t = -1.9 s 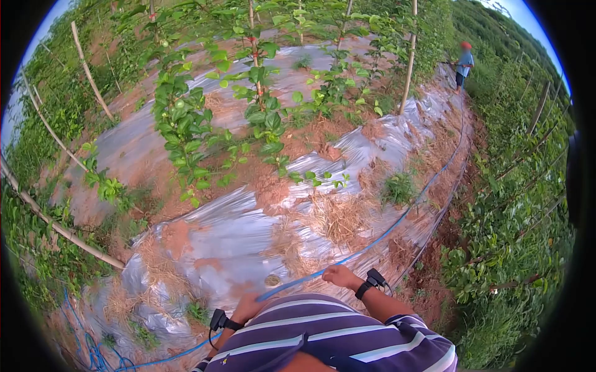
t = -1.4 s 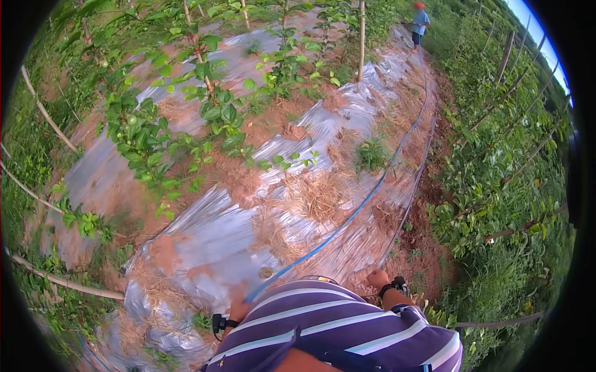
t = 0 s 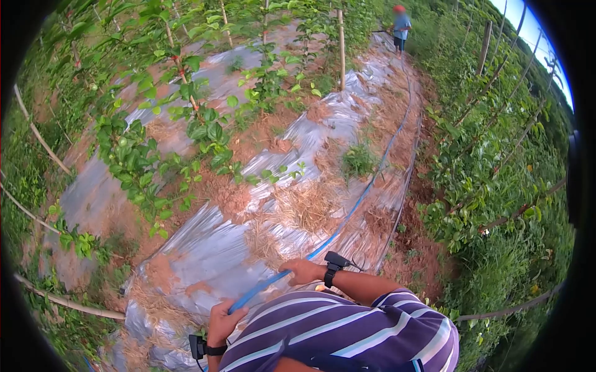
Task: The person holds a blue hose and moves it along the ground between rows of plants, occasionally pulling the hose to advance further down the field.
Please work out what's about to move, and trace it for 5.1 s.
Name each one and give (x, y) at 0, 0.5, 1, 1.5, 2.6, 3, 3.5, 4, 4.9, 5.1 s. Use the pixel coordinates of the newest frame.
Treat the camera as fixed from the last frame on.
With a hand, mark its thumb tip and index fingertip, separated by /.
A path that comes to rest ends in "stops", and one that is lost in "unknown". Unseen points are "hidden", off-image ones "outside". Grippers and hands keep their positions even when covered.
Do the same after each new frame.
blue hose: (270, 282) (293, 278) (289, 268) (293, 272) stops
left hand: (246, 309)/(243, 309) (249, 315)/(247, 319) (254, 309)/(253, 312) (258, 307)/(255, 309) (258, 312)/(258, 316) (258, 307)/(255, 311) (255, 311)/(254, 316) (255, 312)/(255, 317) (257, 308)/(255, 309) (258, 315)/(257, 316)
right hand: (291, 281)/(284, 269) (313, 279)/(319, 275) (311, 276)/(317, 273) (315, 281)/(322, 277) stops

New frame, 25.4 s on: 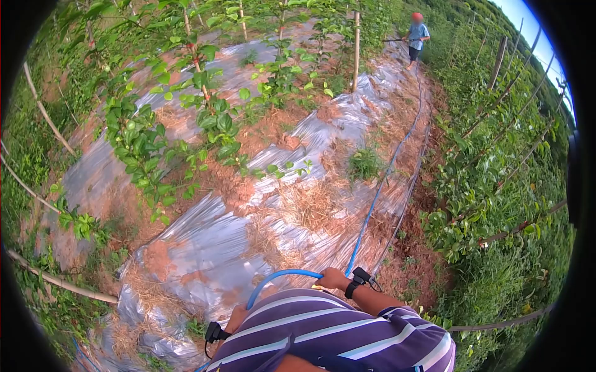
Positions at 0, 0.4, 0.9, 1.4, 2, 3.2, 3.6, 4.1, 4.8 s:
blue hose: (296, 272) (296, 271) (296, 271) (297, 270) (316, 260) (303, 266) (284, 276) (233, 288) (189, 297)
left hand: (258, 308)/(257, 308) (258, 308)/(256, 308) (258, 308)/(257, 308) (261, 307)/(260, 307) (281, 294)/(280, 299) (269, 302)/(266, 297) (250, 308)/(247, 310) (200, 312)/(200, 318) (164, 328)/(166, 335)
right hand: (315, 283)/(321, 280) (317, 283)/(320, 280) (315, 282)/(321, 280) (317, 280)/(321, 278) (333, 273)/(337, 270) (320, 273)/(323, 270) (305, 283)/(309, 280) (248, 297)/(256, 294) (205, 301)/(209, 298)

